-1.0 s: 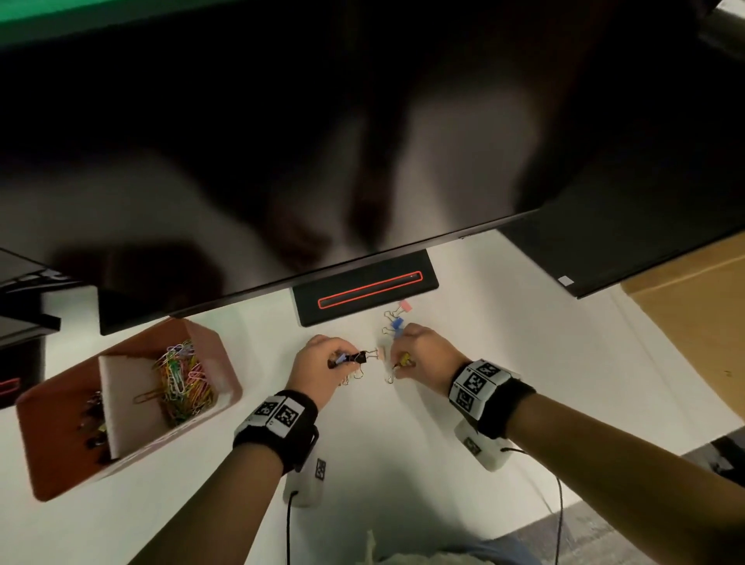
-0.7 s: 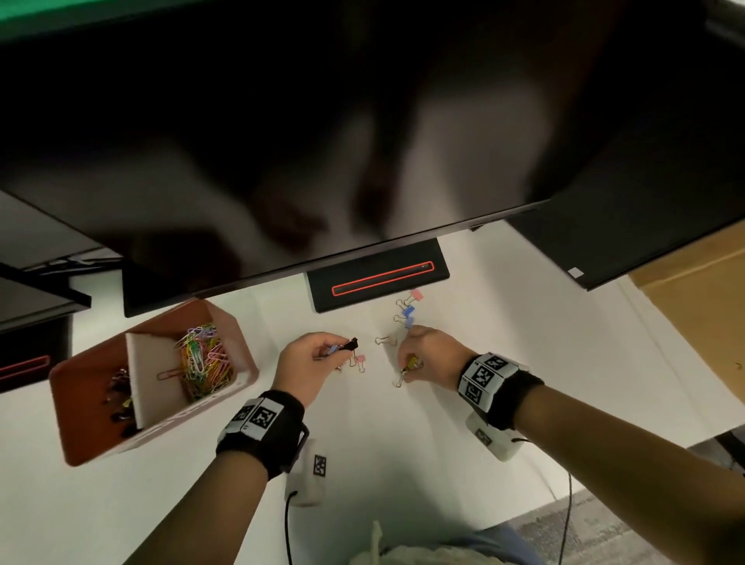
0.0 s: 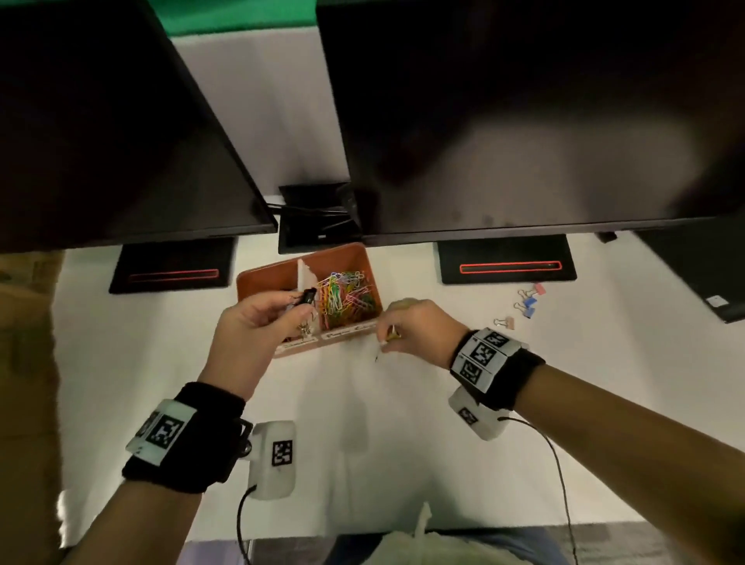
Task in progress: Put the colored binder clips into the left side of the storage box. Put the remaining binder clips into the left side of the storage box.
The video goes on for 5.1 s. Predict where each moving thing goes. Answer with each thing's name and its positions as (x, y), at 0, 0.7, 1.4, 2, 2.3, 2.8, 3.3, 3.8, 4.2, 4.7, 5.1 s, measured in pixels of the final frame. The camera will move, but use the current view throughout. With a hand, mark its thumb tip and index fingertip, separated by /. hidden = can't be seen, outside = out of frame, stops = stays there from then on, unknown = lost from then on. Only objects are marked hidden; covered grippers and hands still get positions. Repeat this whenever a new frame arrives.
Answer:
black and lavender binder clips: (306, 297) (286, 295) hidden hidden hidden hidden hidden hidden hidden hidden hidden
pale pink binder clip: (508, 323) (508, 323) (484, 330) (504, 299) hidden hidden hidden hidden hidden hidden hidden
blue binder clip: (529, 301) (529, 301) (529, 301) (529, 301) (528, 298) (497, 320) (491, 329) (441, 335) hidden hidden hidden
pink binder clip: (539, 289) (539, 289) (539, 289) (539, 289) (538, 288) (512, 310) (506, 330) hidden hidden hidden hidden
light blue binder clip: (527, 312) (527, 312) hidden hidden (550, 333) (541, 305) (521, 323) (487, 328) (286, 279) hidden hidden
left hand: (307, 310)/(308, 298) (287, 300)/(289, 283) (482, 339)/(482, 323) (499, 306)/(506, 297) (526, 302)/(543, 286) (504, 320)/(506, 319) (496, 329)/(497, 319) (446, 337)/(448, 334) (263, 296)/(268, 287) (247, 337)/(196, 317) (260, 368)/(232, 352)
right hand: (381, 350)/(380, 342) (363, 323)/(356, 308) (514, 336)/(501, 330) (535, 324)/(523, 316) (560, 333)/(552, 330) (542, 310)/(529, 291) (517, 328)/(508, 325) (487, 330)/(479, 328) (279, 291)/(273, 281) (410, 302)/(404, 286) (456, 336)/(450, 324)

